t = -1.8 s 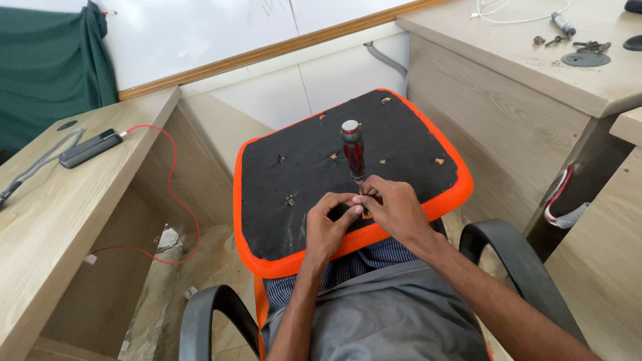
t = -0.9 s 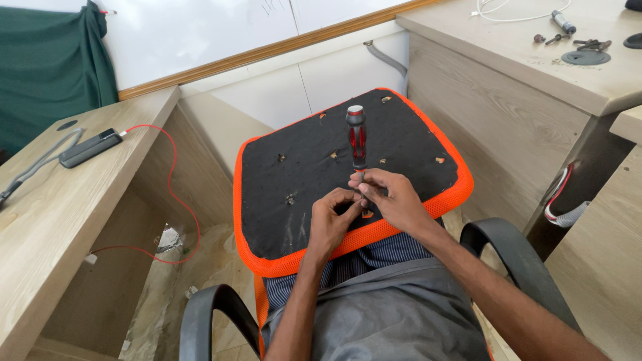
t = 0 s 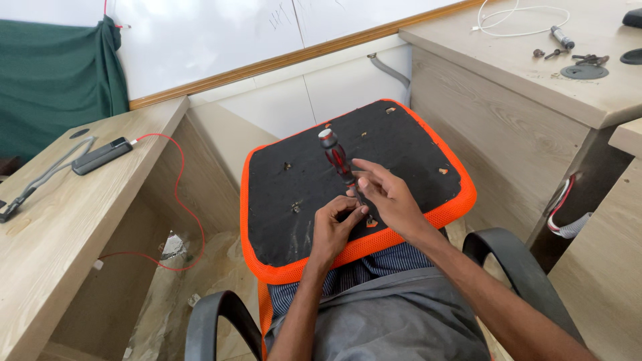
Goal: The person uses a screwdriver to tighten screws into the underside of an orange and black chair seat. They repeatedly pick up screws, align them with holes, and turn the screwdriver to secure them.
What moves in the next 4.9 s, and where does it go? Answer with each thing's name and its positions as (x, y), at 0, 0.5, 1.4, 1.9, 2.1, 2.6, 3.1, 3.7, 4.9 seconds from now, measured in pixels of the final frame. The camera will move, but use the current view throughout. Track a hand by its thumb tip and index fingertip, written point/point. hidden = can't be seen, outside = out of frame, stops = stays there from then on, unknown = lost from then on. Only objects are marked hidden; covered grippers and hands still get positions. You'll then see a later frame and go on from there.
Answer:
red and black screwdriver: (341, 166) (360, 168) (378, 166) (373, 172) (375, 170) (376, 173) (377, 172) (373, 177) hidden
left hand: (364, 210)/(365, 206) (370, 203)/(369, 200) (323, 193)/(332, 184) (371, 210)/(369, 201) (373, 207)/(373, 201) (372, 207)/(372, 201) (371, 207)/(375, 201) (372, 209)/(377, 208) (476, 154)/(544, 80)
right hand: (361, 180)/(354, 163) (357, 185)/(356, 174) (376, 180)/(371, 170) (364, 191)/(373, 175) (367, 187)/(369, 174) (365, 190)/(366, 175) (370, 192)/(370, 177) (366, 195)/(366, 178) (374, 195)/(378, 178)

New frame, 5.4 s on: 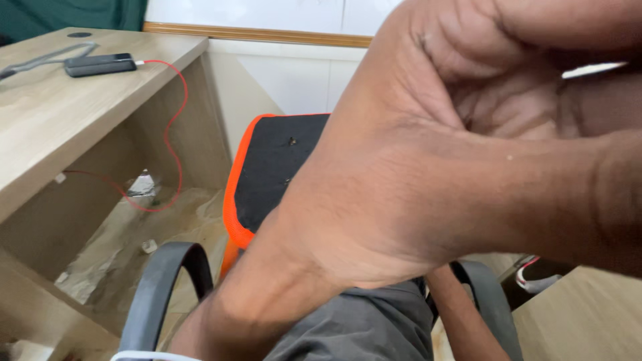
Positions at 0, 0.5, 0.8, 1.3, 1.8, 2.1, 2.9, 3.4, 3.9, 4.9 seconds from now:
left hand: outside (432, 162)/(445, 164) (358, 211)/(362, 191) (363, 212)/(364, 207) (362, 212)/(363, 207) (362, 212)/(363, 206) (360, 216)/(363, 204) (363, 219)/(359, 209) (362, 217)/(359, 207) (362, 211)/(362, 206)
right hand: (383, 205)/(392, 187) (374, 189)/(379, 176) (370, 186)/(379, 178) (371, 187)/(374, 172) (371, 188)/(368, 169) (365, 192)/(367, 176) (362, 197)/(359, 189) (363, 197)/(368, 193) (364, 198)/(366, 191) (367, 194)/(365, 183)

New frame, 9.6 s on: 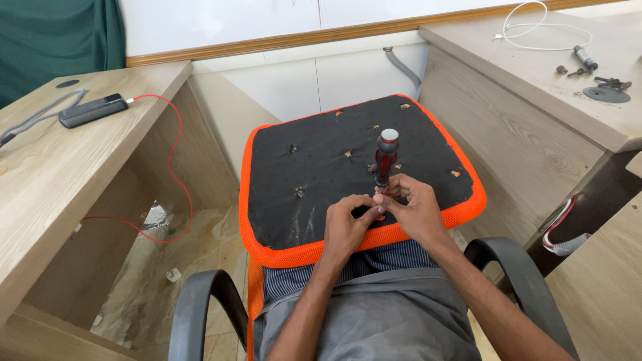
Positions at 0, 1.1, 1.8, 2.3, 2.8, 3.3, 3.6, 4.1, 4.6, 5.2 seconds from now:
red and black screwdriver: (384, 167) (383, 161) (388, 160) (381, 167) (393, 165) (396, 164) (395, 166) (390, 165) (403, 164) (388, 168)
right hand: (377, 196)/(379, 190) (381, 192)/(375, 186) (380, 193)/(376, 189) (372, 199)/(374, 190) (379, 197)/(384, 192) (385, 184)/(376, 169) (381, 185)/(379, 173) (383, 184)/(376, 169) (394, 181)/(389, 167) (380, 190)/(382, 177)

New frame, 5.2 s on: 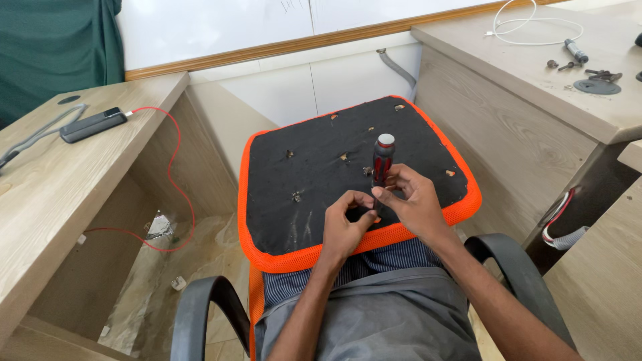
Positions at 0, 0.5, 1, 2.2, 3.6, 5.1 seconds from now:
right hand: (375, 192)/(377, 179) (376, 187)/(366, 170) (372, 194)/(375, 182) (376, 185)/(369, 172) (369, 191)/(366, 173) (382, 183)/(373, 172)

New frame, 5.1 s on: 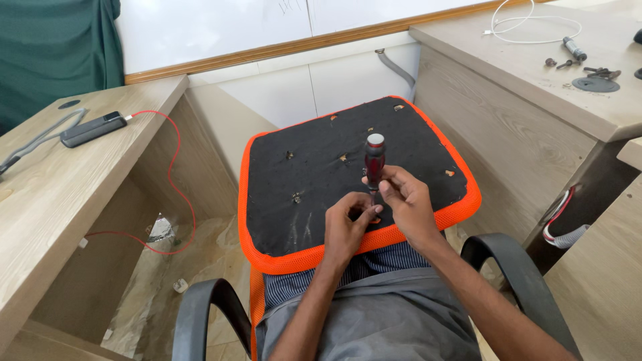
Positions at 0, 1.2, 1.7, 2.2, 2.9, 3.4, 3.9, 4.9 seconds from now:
red and black screwdriver: (374, 170) (388, 163) (387, 167) (387, 161) (369, 167) (380, 168) (388, 167) (381, 167)

